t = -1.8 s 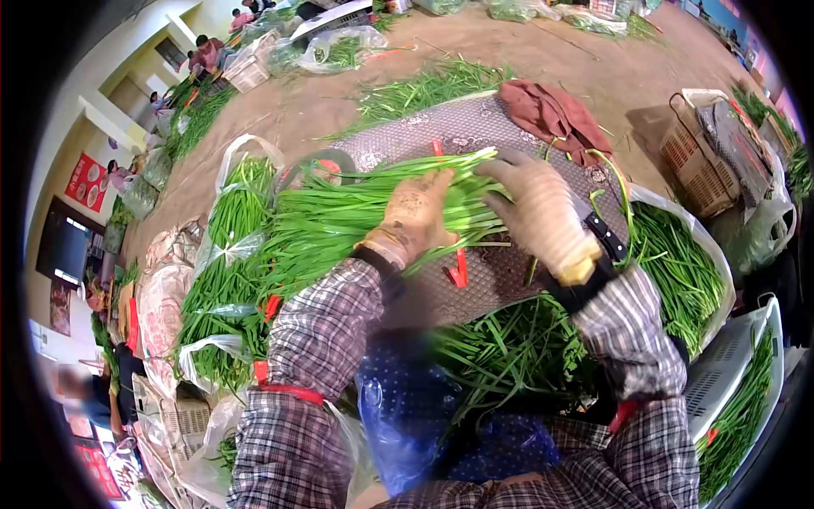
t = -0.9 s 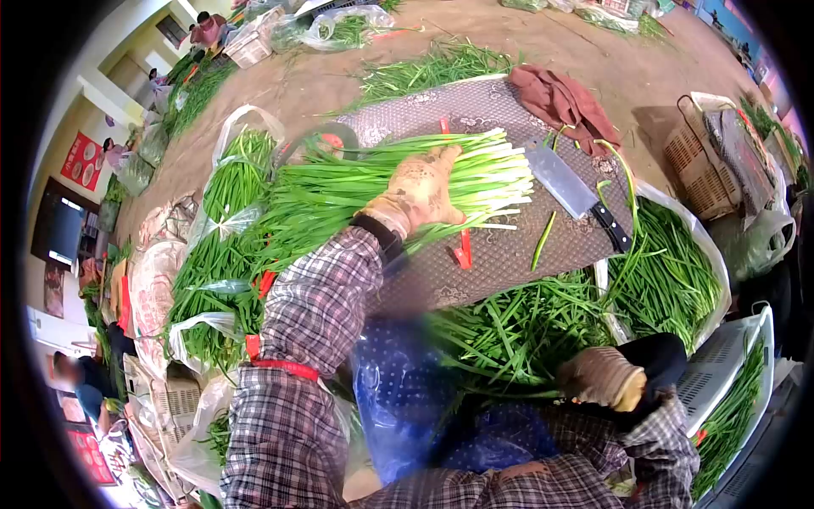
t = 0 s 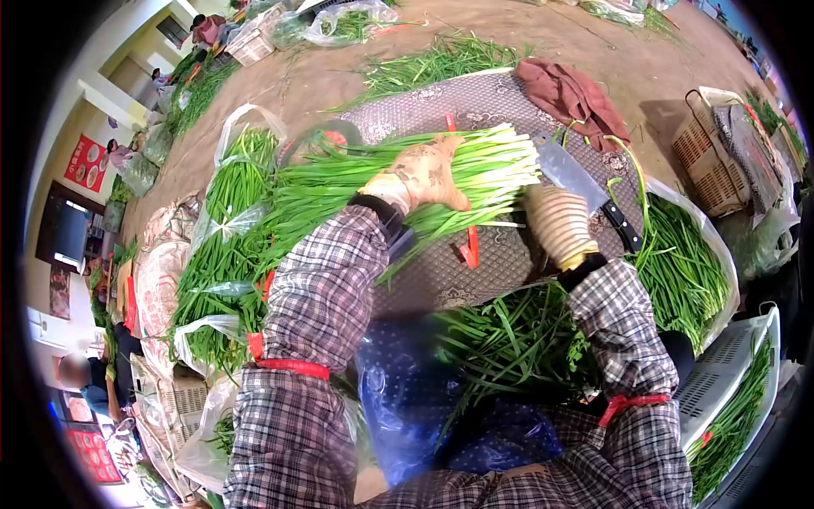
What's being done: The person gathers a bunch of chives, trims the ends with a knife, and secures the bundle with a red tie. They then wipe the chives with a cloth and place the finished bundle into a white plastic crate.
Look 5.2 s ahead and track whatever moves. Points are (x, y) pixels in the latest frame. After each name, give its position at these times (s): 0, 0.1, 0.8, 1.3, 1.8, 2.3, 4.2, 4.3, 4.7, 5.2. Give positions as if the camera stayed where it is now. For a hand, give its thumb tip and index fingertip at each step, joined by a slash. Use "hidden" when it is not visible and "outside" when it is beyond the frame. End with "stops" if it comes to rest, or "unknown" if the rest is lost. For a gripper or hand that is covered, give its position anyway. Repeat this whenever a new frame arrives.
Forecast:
bunch of green chives: (394, 188) (396, 187) (379, 190) (389, 163) (400, 200) (396, 204) (391, 249) (383, 243) (379, 246) (377, 223)
red tie strip: (472, 237) (472, 237) (462, 204) (455, 146) (461, 149) (467, 161) (475, 228) (472, 226) (474, 224) (482, 214)
left hand: (463, 202)/(460, 138) (465, 206)/(459, 138) (469, 217)/(458, 145) (470, 167)/(447, 109) (486, 222)/(473, 170) (479, 226)/(467, 158) (486, 258)/(488, 202) (489, 266)/(490, 198) (475, 246)/(479, 197) (490, 205)/(496, 194)
right hand: (524, 199)/(533, 199) (532, 204)/(543, 196) (457, 188)/(463, 178) (465, 106)/(466, 101) (458, 109)/(471, 105) (448, 126)/(457, 124) (508, 236)/(504, 203) (539, 227)/(543, 202) (478, 256)/(486, 240) (483, 230)/(493, 220)

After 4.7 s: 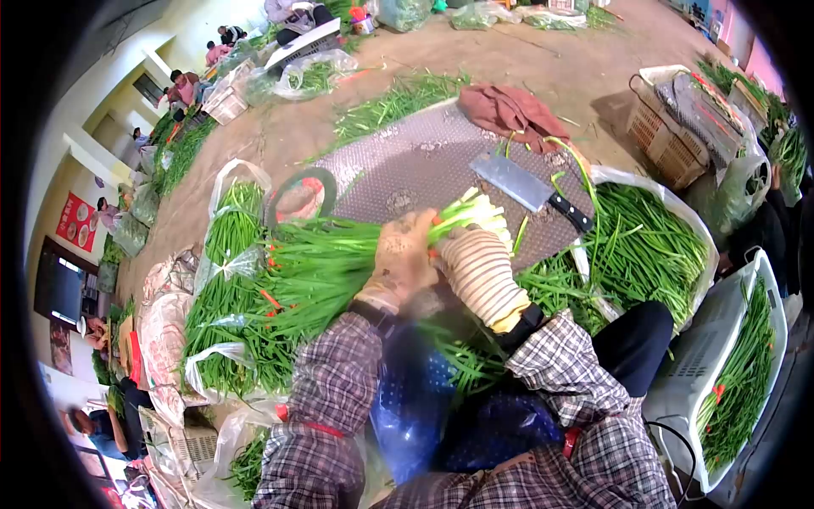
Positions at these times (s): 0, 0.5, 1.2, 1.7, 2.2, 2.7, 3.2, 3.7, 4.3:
bunch of green chives: (356, 261) (353, 243) (357, 264) (362, 278) (373, 268) (375, 254) (369, 253) (397, 222) (388, 210)
red tie strip: (435, 235) (438, 222) (439, 237) (451, 252) (451, 259) (448, 252) (445, 277) (454, 229) (445, 134)
left hand: (437, 252)/(433, 211) (442, 214)/(449, 207) (436, 240)/(437, 231) (436, 240)/(435, 235) (452, 248)/(450, 242) (449, 225)/(449, 225) (429, 244)/(438, 240) (466, 184)/(461, 183) (432, 110)/(437, 110)
right hand: (438, 257)/(443, 244) (439, 236)/(446, 227) (446, 247)/(452, 242) (447, 229)/(458, 226) (454, 230)/(459, 231) (452, 217)/(454, 213) (426, 232)/(426, 233) (490, 191)/(497, 195) (480, 428)/(464, 402)

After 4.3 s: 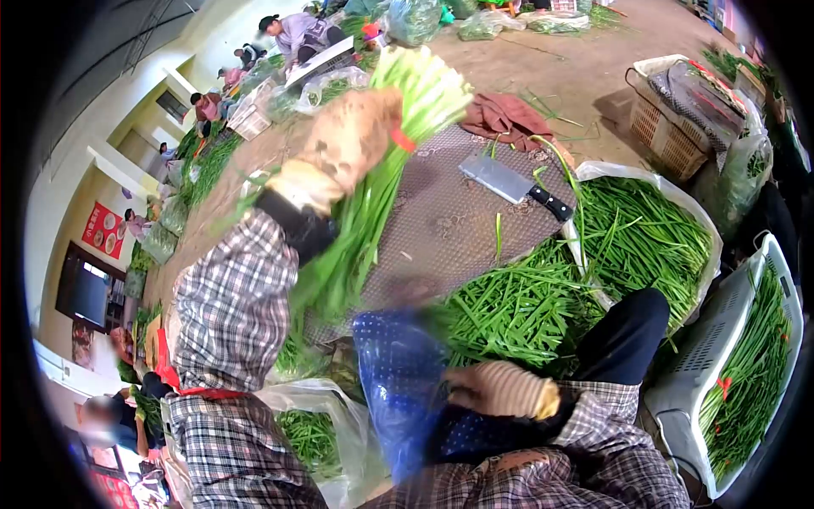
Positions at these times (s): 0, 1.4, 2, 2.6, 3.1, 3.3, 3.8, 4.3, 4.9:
bunch of green chives: (362, 197) (375, 249) (374, 250) (345, 217) (377, 245) (376, 246) (380, 239) (378, 240) (345, 254)
red tie strip: (402, 139) (431, 244) hidden hidden hidden hidden hidden hidden (397, 241)
cleaver with black handle: (511, 185) (548, 206) (544, 215) (524, 213) (502, 207) (489, 214) (472, 196) (463, 190) (482, 176)
left hand: (390, 122)/(393, 121) (445, 266)/(431, 212) (451, 262)/(437, 189) (430, 209)/(410, 152) (468, 247)/(445, 182) (467, 241)/(444, 194) (465, 235)/(446, 197) (464, 240)/(447, 199) (407, 262)/(388, 205)
right hand: (453, 396)/(443, 373) (558, 241)/(565, 220) (556, 263)/(565, 237) (543, 264)/(551, 237) (523, 257)/(535, 229) (518, 269)/(524, 241) (494, 236)/(500, 228) (478, 231)/(487, 229) (516, 188)/(510, 181)

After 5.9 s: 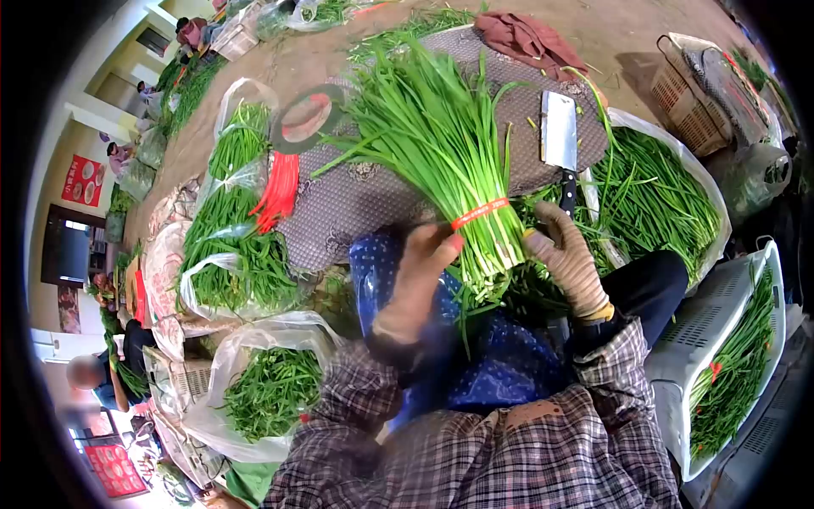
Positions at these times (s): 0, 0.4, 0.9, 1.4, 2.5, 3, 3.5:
bunch of green chives: (439, 153) (445, 158) (446, 148) (445, 142) (443, 148) (368, 141) (382, 141)
red tie strip: (480, 213) (483, 212) (489, 219) (495, 231) (471, 199) (405, 171) (426, 183)
left hand: (459, 241)/(445, 224) (490, 227)/(490, 203) (499, 233)/(487, 208) (506, 236)/(479, 211) (475, 209)/(490, 187) (406, 180)/(423, 164) (429, 184)/(440, 166)
right hand: (526, 229)/(534, 199) (524, 254)/(525, 240) (518, 241)/(525, 238) (511, 243)/(527, 241) (582, 340)/(584, 339) (588, 304)/(591, 289) (461, 200)/(461, 189)

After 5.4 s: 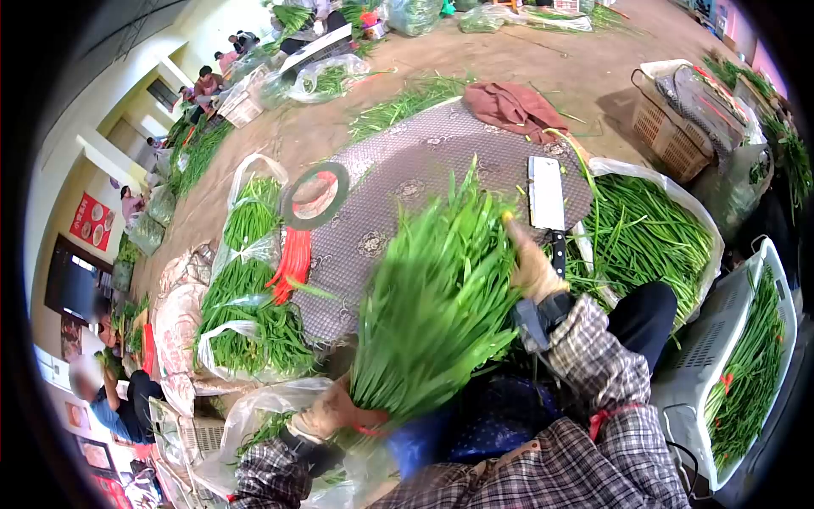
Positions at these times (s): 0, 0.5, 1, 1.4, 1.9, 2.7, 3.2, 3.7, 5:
bunch of green chives: (426, 312) (414, 336) (381, 299) (381, 293) (379, 287) (371, 293) (386, 287) (390, 290) (383, 295)
red tie strip: (370, 430) (385, 455) (364, 417) (364, 414) (362, 411) stops
left hand: (377, 410)/(380, 363) (383, 435)/(381, 392) (366, 396)/(356, 355) (363, 395)/(352, 356) (351, 394)/(349, 350) (350, 390)/(356, 347) (357, 398)/(354, 344) (359, 390)/(344, 344) (369, 396)/(357, 344)
right hand: (507, 217)/(485, 215) (577, 177)/(557, 171) (526, 257)/(526, 238) (506, 195)/(490, 181) (461, 213)/(446, 189) (423, 221)/(393, 180) (538, 175)/(538, 169) (472, 157)/(461, 155) (452, 255)/(453, 245)

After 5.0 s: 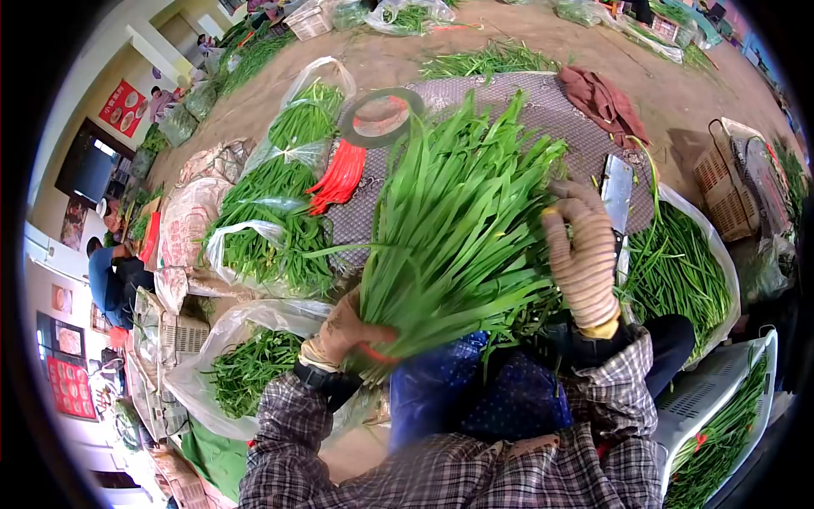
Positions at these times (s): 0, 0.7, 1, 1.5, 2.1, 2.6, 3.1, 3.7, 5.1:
bunch of green chives: (445, 235) (451, 241) (450, 242) (445, 228) (540, 216) (531, 208) (532, 216) (517, 203) (496, 234)
red tie strip: (376, 354) (380, 353) (380, 355) (391, 343) (529, 303) (530, 305) (529, 310) (526, 315) (484, 307)
left hand: (397, 340)/(398, 279) (398, 340)/(399, 279) (399, 341)/(400, 280) (411, 309)/(409, 259) (539, 264)/(526, 236) (541, 268)/(521, 237) (536, 277)/(542, 256) (536, 282)/(532, 248) (468, 287)/(493, 293)
right hand: (545, 217)/(550, 207) (512, 240)/(521, 213) (490, 250)/(504, 227) (607, 170)/(611, 166) (556, 250)/(573, 203) (558, 237)/(564, 224) (711, 197)/(704, 177) (538, 252)/(561, 233) (541, 203)/(532, 204)

